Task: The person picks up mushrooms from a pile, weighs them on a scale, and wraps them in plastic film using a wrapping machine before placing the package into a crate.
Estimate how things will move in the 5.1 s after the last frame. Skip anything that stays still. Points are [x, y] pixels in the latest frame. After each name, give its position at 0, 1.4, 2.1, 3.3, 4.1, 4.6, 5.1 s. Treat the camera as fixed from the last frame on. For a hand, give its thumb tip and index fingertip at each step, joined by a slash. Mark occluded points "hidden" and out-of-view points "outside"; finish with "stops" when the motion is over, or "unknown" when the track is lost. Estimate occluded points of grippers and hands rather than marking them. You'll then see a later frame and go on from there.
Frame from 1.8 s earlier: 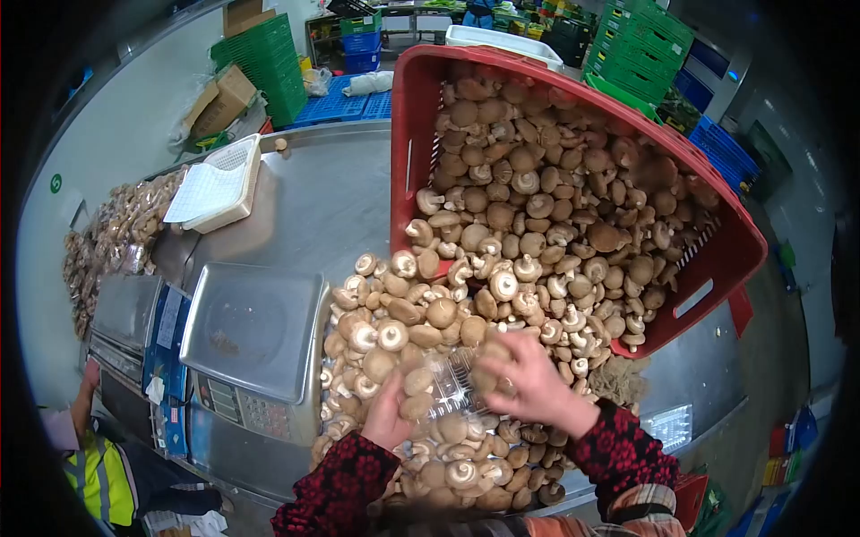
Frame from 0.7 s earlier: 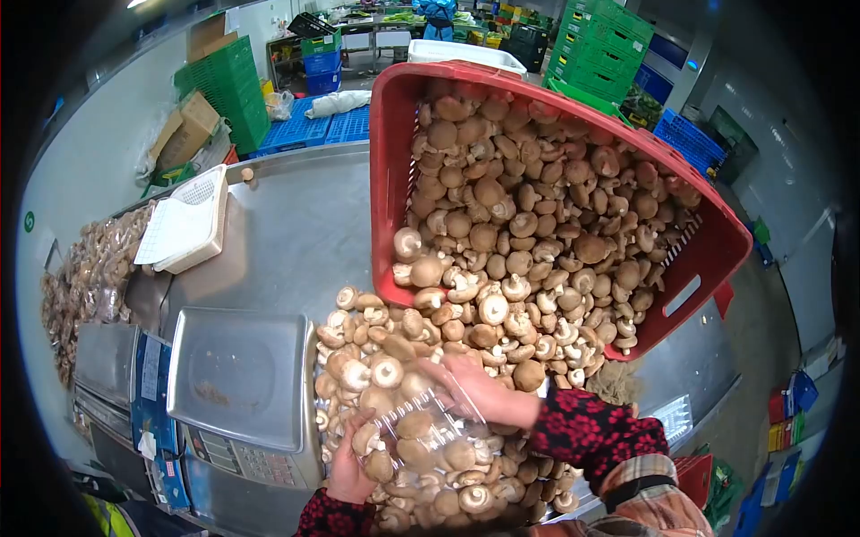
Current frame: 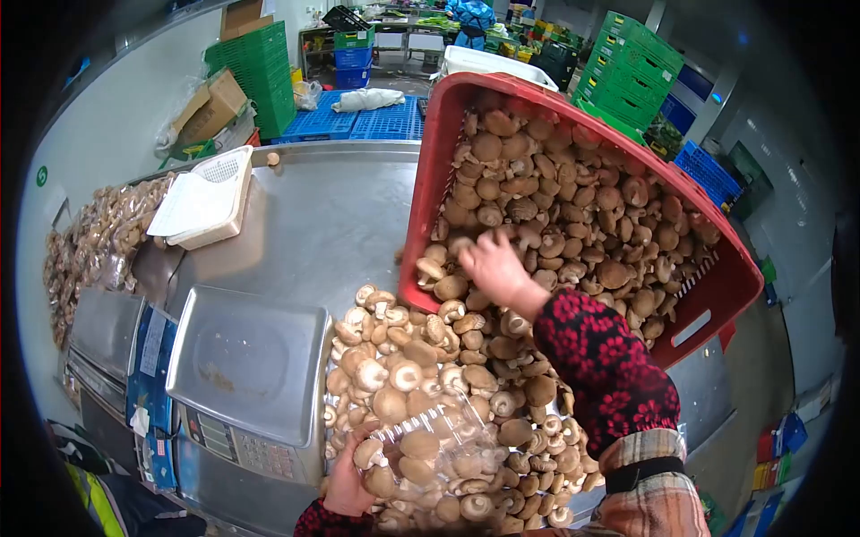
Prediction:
clear plastic tray of mushrooms: [430, 450] [416, 447] [415, 450] [425, 449] [438, 458] [435, 463] [433, 488]
brown mushroom: hidden hidden hidden hidden hidden [459, 350] [416, 457]
left hand: [347, 432]/[376, 425] [344, 434]/[370, 428] [346, 437]/[379, 426] [344, 440]/[374, 434] [361, 444]/[394, 441] [366, 442]/[397, 439] [380, 449]/[409, 442]
right hand: [474, 268]/[468, 256] [458, 372]/[466, 348] [429, 442]/[425, 409] [518, 282]/[530, 262] [544, 318]/[545, 317] [463, 366]/[464, 333] [426, 482]/[425, 443]

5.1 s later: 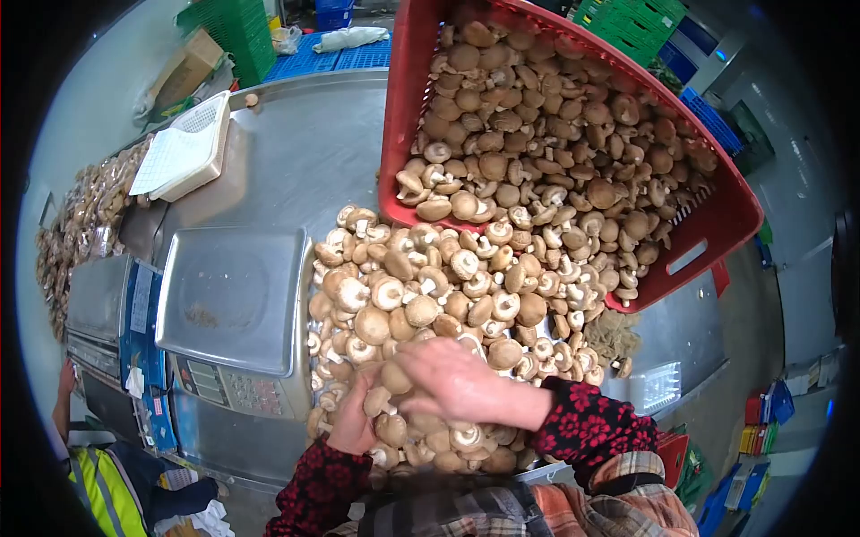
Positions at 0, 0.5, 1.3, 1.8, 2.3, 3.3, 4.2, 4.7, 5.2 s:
clear plastic tray of mushrooms: [419, 413] [426, 391] [464, 391] [467, 398] [479, 395] [477, 400] [450, 392] [459, 400] [472, 394]
brown mushroom: [396, 376] [423, 371] [450, 365] [447, 374] [469, 372] [463, 375] [439, 371] hidden hidden
brown mushroom: hidden [531, 282] [542, 392] [501, 400] [518, 403] [512, 404] [491, 399] [497, 401] [503, 402]
brown mushroom: hidden hidden hidden hidden hidden hidden [550, 295] [509, 379] [490, 356]
left hand: [362, 371]/[393, 364] [351, 371]/[384, 363] [392, 380]/[424, 365] [394, 383]/[421, 366] [406, 377]/[431, 370] [406, 377]/[431, 370] [377, 378]/[406, 372] [396, 377]/[427, 371] [399, 373]/[434, 366]
right hand: [408, 405]/[405, 360] [526, 294]/[533, 262] [534, 419]/[550, 377] [606, 292]/[616, 284] [553, 340]/[563, 323] [600, 289]/[611, 290] [552, 308]/[568, 283] [511, 394]/[521, 356] [557, 349]/[556, 326]

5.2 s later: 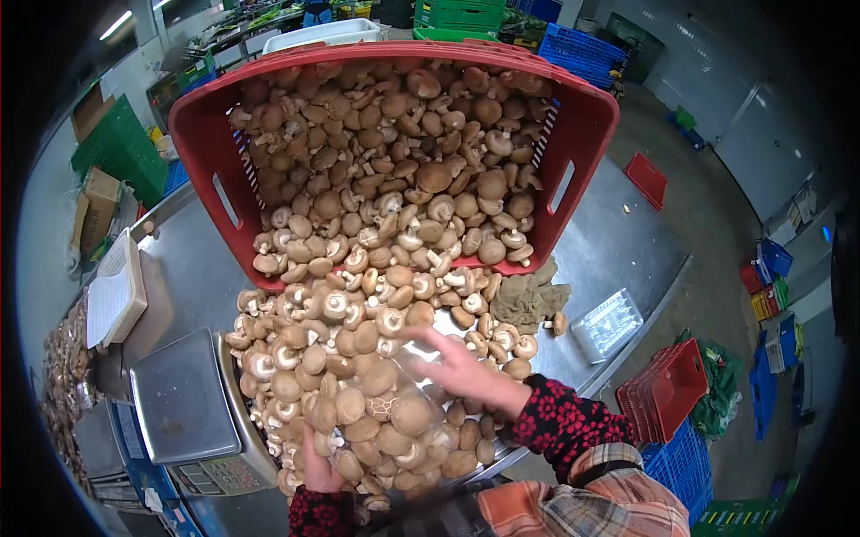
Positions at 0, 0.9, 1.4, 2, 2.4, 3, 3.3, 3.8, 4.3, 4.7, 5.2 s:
clear plastic tray of mushrooms: [376, 416] [360, 411] [362, 407] [349, 413] [340, 429] [289, 473] [189, 441] [172, 419] [172, 426] stops
brown mushroom: [411, 413] [391, 414] [391, 413] [388, 399] [360, 421] [315, 455] [212, 428] [197, 413] stops
brown mushroom: hidden hidden hidden [413, 242] [366, 409] hidden hidden hidden hidden hidden hidden
left hand: [301, 419]/[331, 403] [281, 424]/[308, 403] [282, 421]/[311, 403] [284, 425]/[305, 408] [281, 432]/[302, 412] [235, 478]/[256, 457] [157, 442]/[172, 429] [149, 404]/[160, 398] [161, 500]/[163, 492] outside [136, 466]/[143, 459]
right hand: [413, 353]/[411, 330] [463, 253]/[469, 244] [478, 166]/[483, 160] [411, 246]/[427, 236] [366, 426]/[372, 406] [395, 294]/[403, 288] [391, 275]/[400, 258] [295, 336]/[302, 306] [165, 438]/[148, 426] [197, 387]/[191, 374] [200, 383]/[204, 375]

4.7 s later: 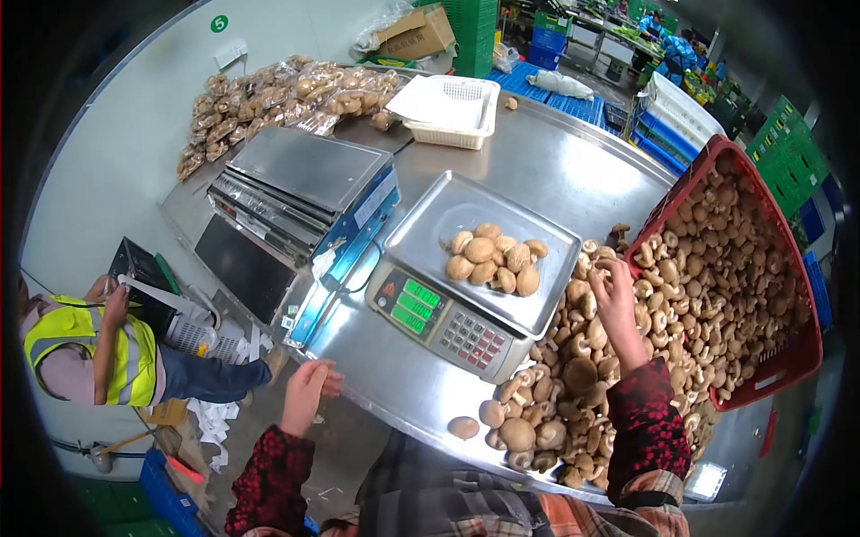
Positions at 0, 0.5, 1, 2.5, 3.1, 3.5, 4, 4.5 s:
clear plastic tray of mushrooms: [493, 262] [493, 262] [481, 262] [264, 154] [264, 154] [268, 158] [223, 220] [213, 280]
sheet of plastic film: hidden hidden hidden [270, 207] [278, 130] [295, 181] [246, 233] [231, 285]
brown mushroom: [527, 281] [527, 281] [510, 292] [269, 168] [269, 168] [268, 170] [218, 232] hidden
left hand: [322, 367]/[332, 364] [395, 235]/[403, 239] [450, 235]/[453, 228] [219, 179]/[216, 179] [229, 95]/[230, 99] [261, 137]/[263, 136] [206, 190]/[204, 203] [169, 260]/[188, 261]
right hand: [591, 276]/[600, 265] [578, 272]/[579, 269] [529, 283]/[533, 280] [268, 205]/[271, 211] [282, 89]/[279, 94] [286, 149]/[291, 153] [231, 215]/[234, 230] [236, 215]/[236, 222]

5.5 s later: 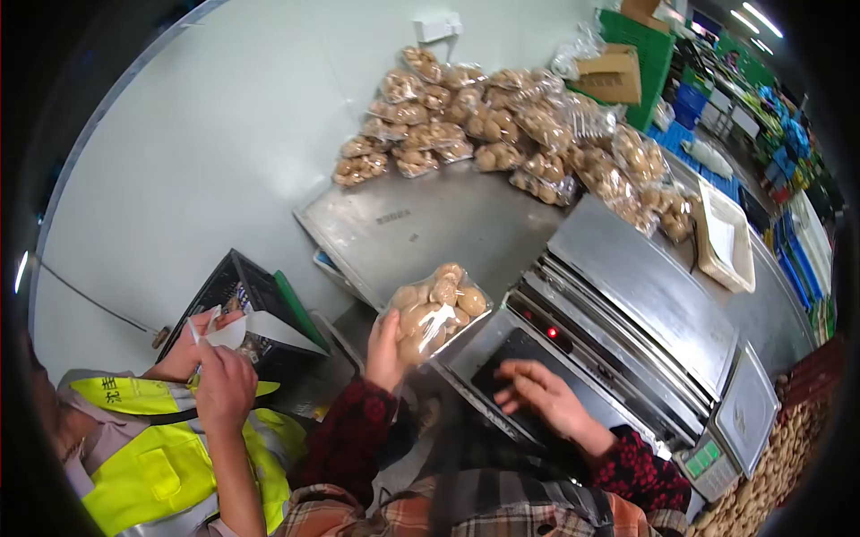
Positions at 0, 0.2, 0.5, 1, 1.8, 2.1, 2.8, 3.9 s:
left hand: [394, 312]/[411, 304] [390, 297]/[383, 301] [366, 344]/[378, 355] [560, 445]/[557, 440] [646, 483]/[636, 486] [629, 471]/[616, 479] [497, 327]/[486, 329] [682, 467]/[681, 463]
right hand: [519, 380]/[504, 367] [513, 415]/[499, 411] [527, 432]/[516, 429] [530, 459]/[524, 455] [640, 511]/[634, 516] [661, 497]/[661, 497] [648, 479]/[657, 479] [688, 504]/[685, 497]

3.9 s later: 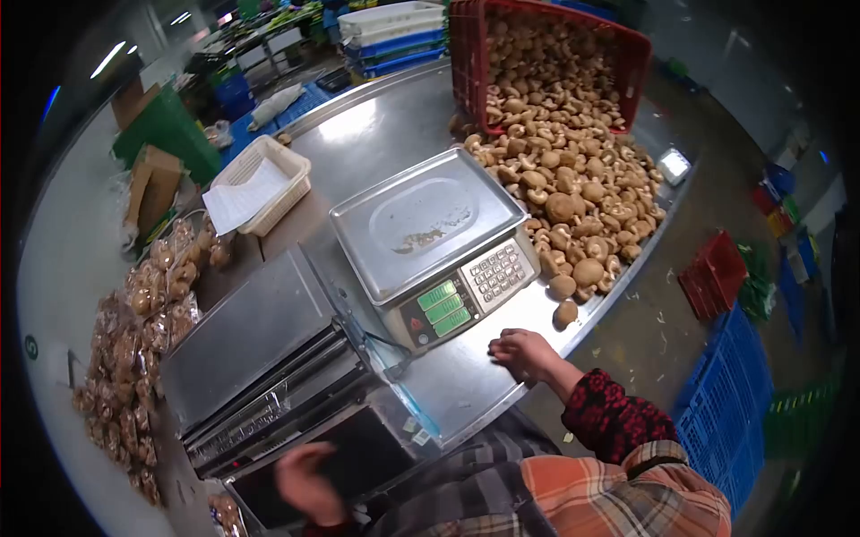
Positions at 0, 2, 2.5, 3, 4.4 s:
empty clear plastic tray: hidden [685, 163] [685, 163] [683, 166] [654, 317]

